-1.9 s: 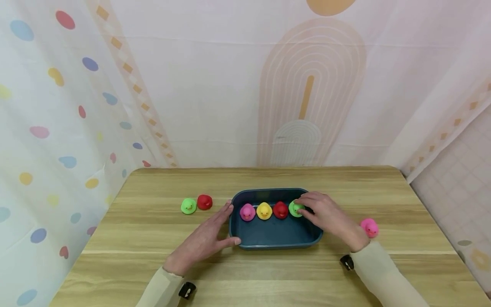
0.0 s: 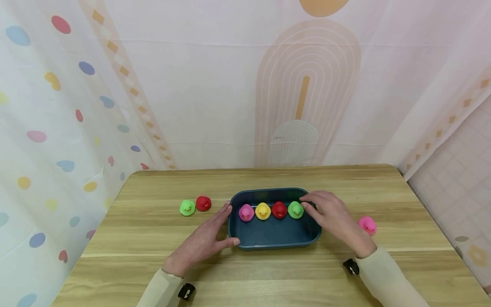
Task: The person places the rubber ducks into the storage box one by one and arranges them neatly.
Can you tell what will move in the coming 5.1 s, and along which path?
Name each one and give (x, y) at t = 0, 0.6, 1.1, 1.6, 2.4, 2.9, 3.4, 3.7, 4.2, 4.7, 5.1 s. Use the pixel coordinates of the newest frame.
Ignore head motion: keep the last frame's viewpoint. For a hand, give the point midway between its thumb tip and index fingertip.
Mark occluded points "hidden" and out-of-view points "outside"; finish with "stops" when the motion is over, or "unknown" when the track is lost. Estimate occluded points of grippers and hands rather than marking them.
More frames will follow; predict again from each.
pink rubber duck: (367, 226) (367, 226) (367, 226) (367, 226) (367, 226) (367, 226) (367, 226) (365, 225) (361, 221) (353, 217) (345, 217)
right hand: (290, 203) (310, 206) (330, 206) (345, 208) (354, 216) (354, 221) (352, 222) (352, 221) (349, 216) (342, 214) (334, 214)

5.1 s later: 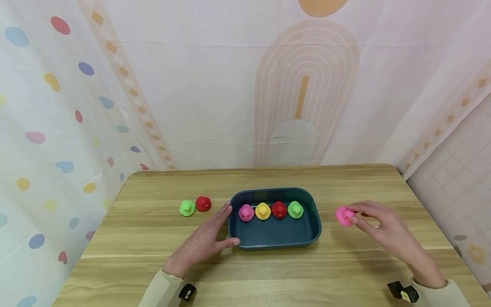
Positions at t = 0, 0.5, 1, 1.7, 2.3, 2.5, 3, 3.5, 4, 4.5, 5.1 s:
pink rubber duck: (345, 217) (329, 219) (314, 222) (305, 223) (301, 226) stops
right hand: (334, 213) (318, 218) (303, 220) (293, 220) (288, 225) (287, 225) (287, 227) (287, 227) (295, 211) (299, 215) (300, 215)

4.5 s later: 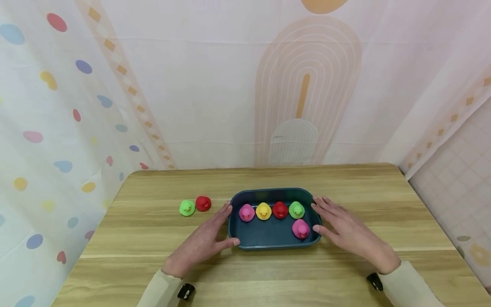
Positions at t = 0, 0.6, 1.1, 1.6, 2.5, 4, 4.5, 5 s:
yellow rubber duck: hidden (208, 246) (208, 246) (207, 246) (211, 239) (255, 231) (271, 230) (279, 230)
left hand: (225, 222) (210, 217) (199, 229) (197, 241) (199, 237) (244, 232) (261, 229) (269, 227)

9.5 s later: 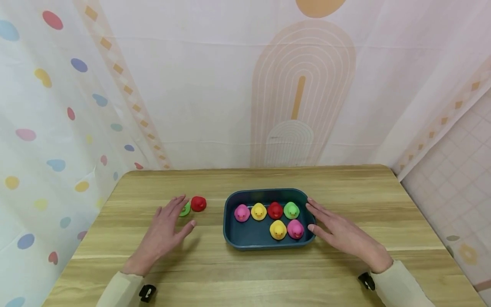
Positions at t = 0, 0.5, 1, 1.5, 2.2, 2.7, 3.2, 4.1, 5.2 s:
green rubber duck: (185, 210) (185, 210) (185, 210) (182, 208) (183, 208) (184, 210) (187, 213) (206, 219) (229, 224)
left hand: (182, 209) (176, 205) (173, 201) (173, 200) (173, 205) (172, 206) (175, 209) (194, 216) (217, 224)

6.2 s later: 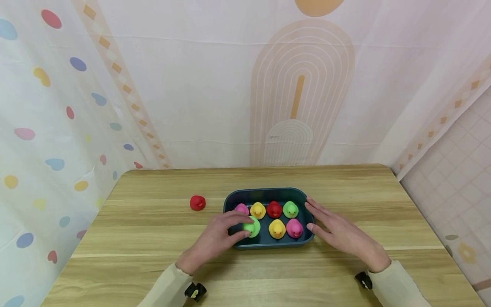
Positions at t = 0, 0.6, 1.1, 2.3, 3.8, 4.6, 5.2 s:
left hand: (241, 227) (248, 228) (250, 229) (253, 227) (222, 218) (198, 206) (193, 200)

